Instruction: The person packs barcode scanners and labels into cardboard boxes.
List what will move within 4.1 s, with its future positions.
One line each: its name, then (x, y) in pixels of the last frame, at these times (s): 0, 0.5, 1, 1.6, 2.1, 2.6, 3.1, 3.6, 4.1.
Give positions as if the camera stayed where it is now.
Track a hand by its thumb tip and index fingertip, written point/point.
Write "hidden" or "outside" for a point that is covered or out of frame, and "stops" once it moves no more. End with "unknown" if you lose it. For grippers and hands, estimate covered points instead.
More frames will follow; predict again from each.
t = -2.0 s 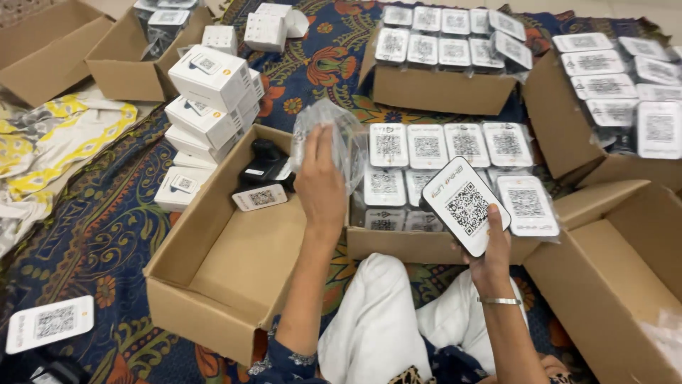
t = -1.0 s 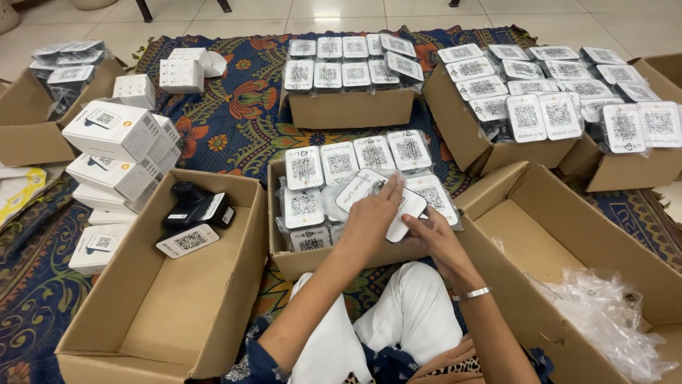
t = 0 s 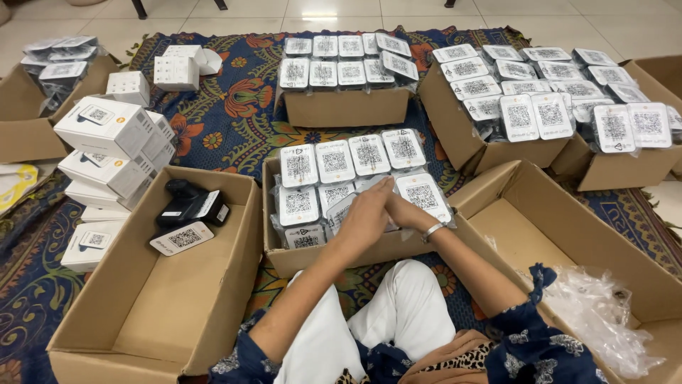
white-faced QR code device: (350, 212) (351, 233) (359, 231) (369, 223) (369, 226) (370, 198) (380, 198) (376, 195) (376, 207)
clear plastic bag: (347, 210) (353, 222) (360, 215) (368, 207) (369, 219) (370, 198) (380, 198) (376, 196) (376, 205)
left hand: (375, 207)/(390, 178) (343, 179)/(343, 177) (325, 188)/(320, 182) (353, 167)/(347, 167) (366, 224)/(359, 206) (353, 179)/(355, 191) (373, 197)/(354, 189) (370, 202)/(351, 190) (433, 207)/(426, 191)
right hand: (378, 204)/(373, 195) (362, 213)/(362, 207) (390, 207)/(401, 202) (389, 175)/(390, 168) (380, 200)/(381, 195) (395, 194)/(400, 175) (395, 201)/(395, 194) (387, 208)/(388, 193) (490, 211)/(492, 207)

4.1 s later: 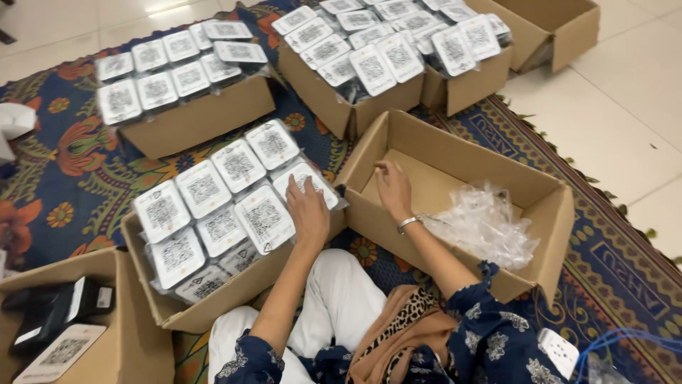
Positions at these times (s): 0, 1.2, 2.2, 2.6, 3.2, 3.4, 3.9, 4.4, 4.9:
white-faced QR code device: (61, 353) (61, 353) (61, 353) (61, 353) (61, 353) (61, 353) (58, 330) (87, 284) (187, 233)
clear plastic bag: hidden (243, 217) (25, 297) (115, 244) outside outside outside outside (144, 295)
left hand: (320, 191)/(307, 177) (173, 215)/(190, 223) outside (77, 314)/(92, 289) outside outside outside outside (106, 290)/(95, 250)
right hand: (375, 171)/(376, 166) (279, 190)/(282, 197) (191, 213)/(198, 212) (135, 263)/(130, 268) (78, 246)/(76, 275) (71, 277)/(77, 284) (72, 309)/(65, 300) (119, 249)/(118, 263) (225, 202)/(208, 206)

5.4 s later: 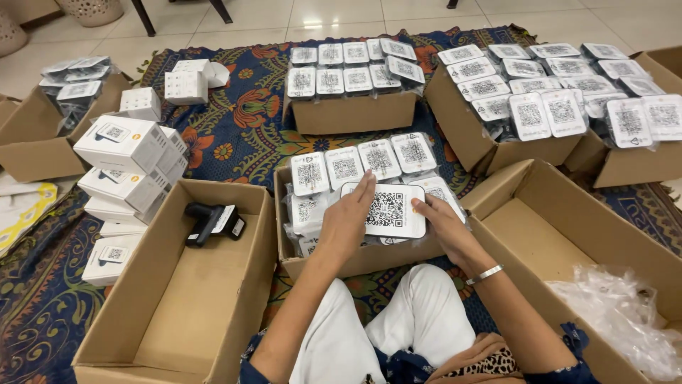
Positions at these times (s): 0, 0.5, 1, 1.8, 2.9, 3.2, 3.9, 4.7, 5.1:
white-faced QR code device: (385, 209) (397, 207) (368, 213) (349, 244) (357, 246) (357, 246) (354, 231) (353, 227) (351, 237)
clear plastic bag: (330, 211) (351, 212) (370, 217) (351, 230) (357, 227) (357, 235) (354, 231) (353, 227) (351, 237)
left hand: (352, 218)/(371, 176) (378, 230)/(394, 188) (414, 246)/(437, 201) (322, 203)/(330, 199) (343, 189)/(340, 183) (351, 212)/(345, 207) (340, 208)/(331, 220) (338, 214)/(327, 217) (356, 212)/(348, 192)
right hand: (415, 201)/(403, 197) (434, 200)/(422, 202) (416, 210)/(400, 205) (350, 230)/(345, 224) (374, 197)/(374, 191) (371, 207)/(374, 195) (362, 273)/(361, 213) (361, 265)/(357, 222) (376, 253)/(377, 217)

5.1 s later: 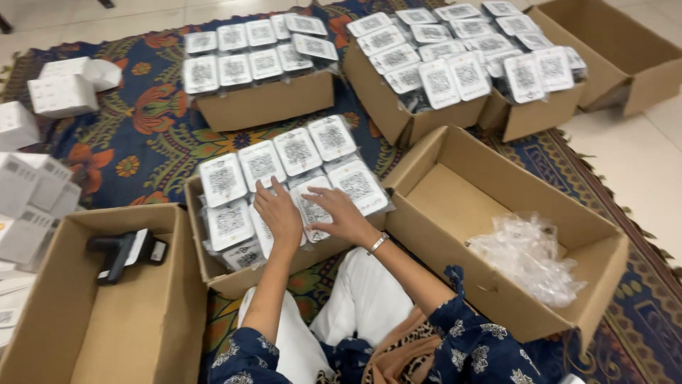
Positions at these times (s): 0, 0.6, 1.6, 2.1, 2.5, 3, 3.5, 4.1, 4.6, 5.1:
white-faced QR code device with black stand: (123, 253) (123, 253) (123, 253) (123, 253) (123, 253) (123, 253) (123, 253) (123, 253) (132, 235) (69, 224)
clear plastic bag: hidden (508, 253) (381, 202) (291, 193) (266, 207) (254, 203) (217, 252) (33, 294) (95, 285) (112, 292)
left hand: (285, 198)/(271, 178) (452, 218)/(453, 198) (338, 198)/(341, 198) (232, 183)/(230, 154) (188, 201)/(202, 183) (194, 263)/(153, 223) (192, 294)/(195, 285) (7, 309)/outside (103, 290)/(88, 284) (110, 285)/(105, 280)
right hand: (309, 236)/(304, 199) (498, 266)/(520, 253) (382, 179)/(367, 181) (374, 169)/(337, 164) (327, 162)/(320, 172) (282, 138)/(279, 151) (219, 184)/(219, 196) (151, 253)/(153, 261) (164, 240)/(165, 247) (157, 218)/(160, 216)

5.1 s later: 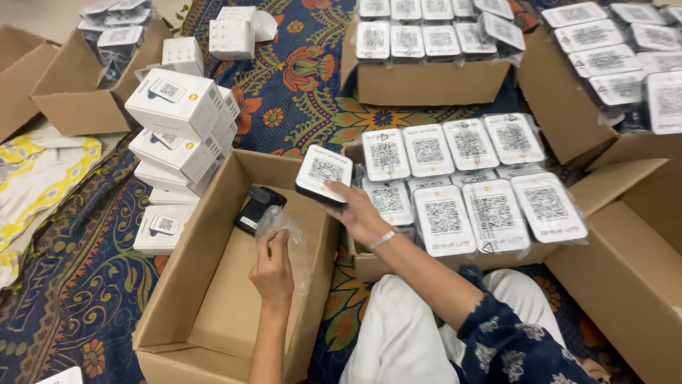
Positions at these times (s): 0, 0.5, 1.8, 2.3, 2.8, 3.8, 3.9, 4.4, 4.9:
white-faced QR code device with black stand: (324, 175) (658, 234) (584, 239) (515, 237) (499, 257) (493, 258) (486, 255) (471, 252) (431, 239)
clear plastic bag: (285, 243) (414, 229) (522, 203) (500, 224) (484, 225) (485, 231) (479, 231) (462, 239) (425, 235)
left hand: (284, 236)/(282, 230) (384, 170)/(374, 171) (580, 277)/(591, 236) (595, 217)/(588, 210) (463, 146)/(458, 153) (459, 202)/(461, 193) (454, 199)/(455, 198) (452, 222)/(450, 202) (408, 195)/(395, 196)
right hand: (331, 184)/(326, 182) (615, 255)/(613, 238) (549, 246)/(539, 224) (497, 200)/(490, 200) (455, 169)/(451, 177) (497, 198)/(489, 168) (486, 187)/(475, 170) (459, 201)/(448, 198) (454, 194)/(433, 182)

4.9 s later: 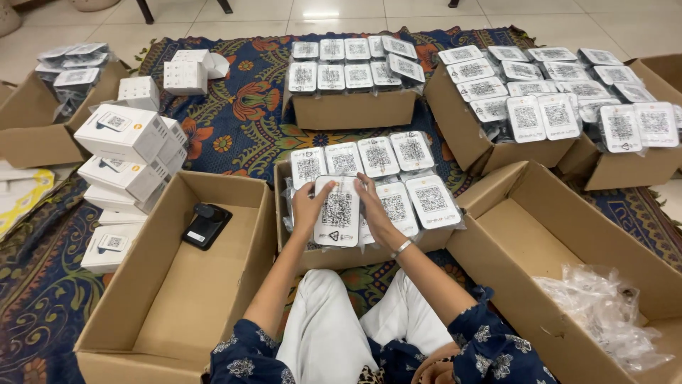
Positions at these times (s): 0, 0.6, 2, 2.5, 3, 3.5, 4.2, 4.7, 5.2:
white-faced QR code device with black stand: (337, 210) (305, 219) (310, 231) stops
clear plastic bag: (337, 210) (305, 219) (310, 231) stops
clear plastic bag: hidden hidden hidden (559, 295) (494, 192) (404, 175) (356, 197) (319, 168) (342, 179)
left hand: (333, 185)/(326, 189) (299, 200)/(284, 206) (487, 220)/(483, 212) (524, 253)/(522, 244) (446, 190)/(445, 201) (370, 177)/(376, 181) (321, 189)/(323, 163) (307, 195)/(303, 187) (344, 213)/(332, 192)
right hand: (364, 179)/(355, 174) (302, 218)/(310, 196) (532, 229)/(537, 220) (572, 283)/(567, 281) (548, 195)/(557, 179) (454, 183)/(453, 179) (467, 145)/(457, 146) (430, 167)/(434, 182) (361, 187)/(360, 174)

